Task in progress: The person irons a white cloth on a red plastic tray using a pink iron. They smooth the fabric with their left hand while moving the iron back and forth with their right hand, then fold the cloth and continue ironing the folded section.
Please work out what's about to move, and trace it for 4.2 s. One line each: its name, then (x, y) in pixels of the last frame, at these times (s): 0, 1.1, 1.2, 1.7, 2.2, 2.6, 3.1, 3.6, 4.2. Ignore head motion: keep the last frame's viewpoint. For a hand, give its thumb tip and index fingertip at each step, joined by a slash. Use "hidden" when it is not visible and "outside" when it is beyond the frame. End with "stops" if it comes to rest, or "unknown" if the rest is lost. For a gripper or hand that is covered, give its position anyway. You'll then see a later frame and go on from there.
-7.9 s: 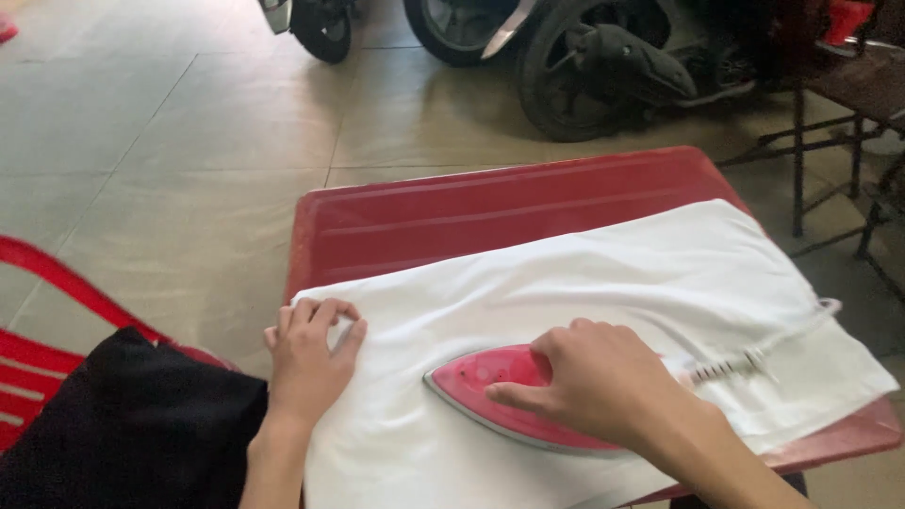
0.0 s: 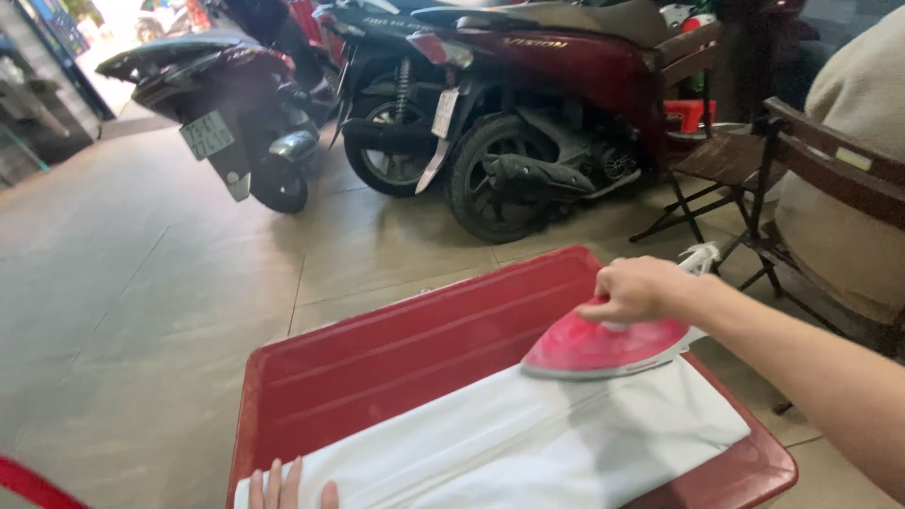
pink iron: (611, 339) (587, 371) (600, 359) (624, 345) (621, 354) (622, 346) (633, 352) (632, 351) (622, 353)
right hand: (574, 313)/(625, 318) (564, 349)/(617, 350) (573, 337)/(629, 343) (606, 307)/(656, 332) (601, 320)/(651, 340) (613, 311)/(654, 341) (624, 314)/(667, 341) (620, 310)/(666, 339) (605, 321)/(658, 346)

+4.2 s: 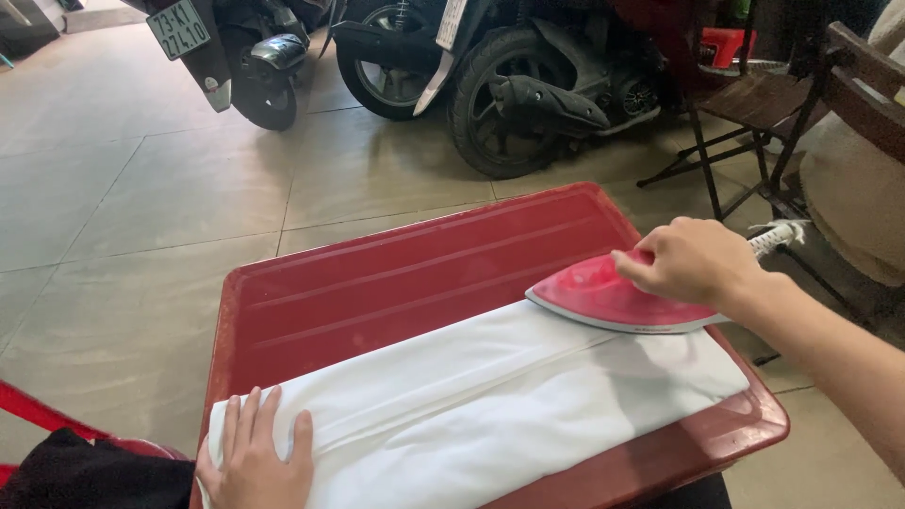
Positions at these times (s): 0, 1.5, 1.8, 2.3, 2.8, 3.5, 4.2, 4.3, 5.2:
pink iron: (626, 294) (523, 339) (500, 351) (448, 371) (429, 371) (425, 368) (420, 375) (424, 370) (415, 380)
right hand: (613, 258)/(668, 289) (503, 302)/(561, 312) (478, 319)/(537, 328) (426, 336)/(483, 342) (404, 336)/(463, 344) (402, 331)/(457, 349) (397, 341)/(457, 353) (399, 334)/(456, 351) (390, 344)/(450, 354)

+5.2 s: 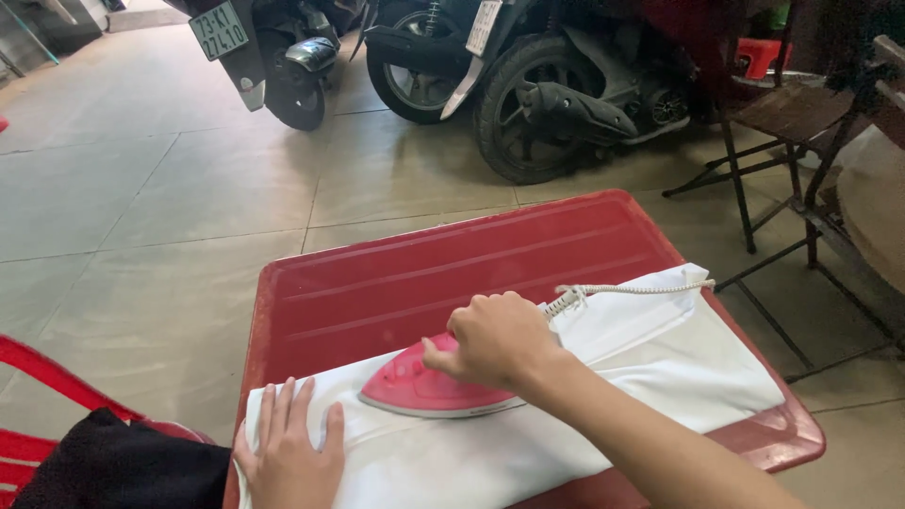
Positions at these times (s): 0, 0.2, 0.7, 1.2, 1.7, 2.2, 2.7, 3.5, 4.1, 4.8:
pink iron: (448, 379) (449, 377) (420, 390) (352, 399) (321, 421) (332, 499) outside (460, 465) (540, 449) (545, 417)
left hand: (336, 408)/(309, 382) (302, 412)/(293, 382) (286, 426)/(292, 405) (273, 504)/(241, 479) outside/(233, 483) (281, 390)/(277, 363) (284, 397)/(287, 364) (328, 413)/(287, 366) (335, 420)/(287, 366) (343, 430)/(291, 364)
right hand: (425, 342)/(484, 355) (426, 343)/(483, 351) (399, 357)/(458, 363) (333, 361)/(392, 369) (292, 393)/(357, 395) (297, 475)/(360, 454) outside (442, 430)/(497, 417) (535, 415)/(563, 461) (524, 376)/(545, 395)

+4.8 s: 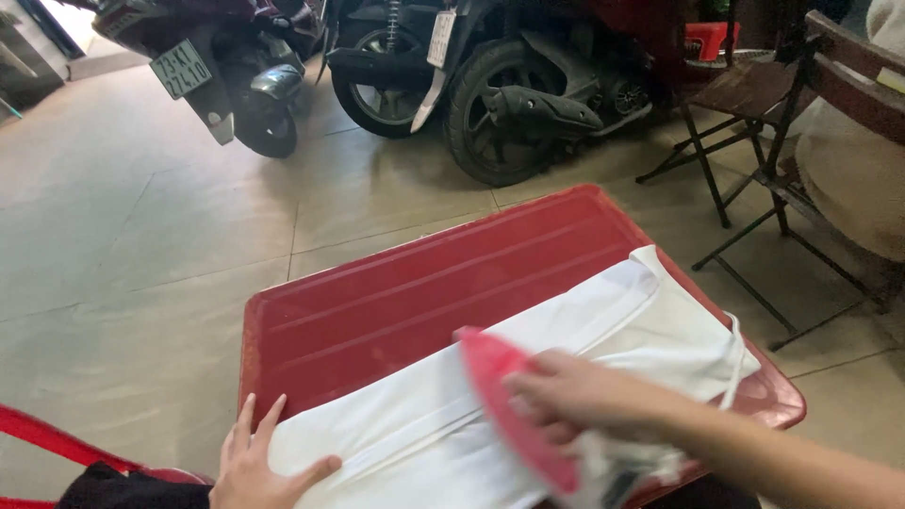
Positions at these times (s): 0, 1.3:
pink iron: (530, 417) (685, 329)
right hand: (507, 379)/(528, 396) (673, 293)/(664, 311)

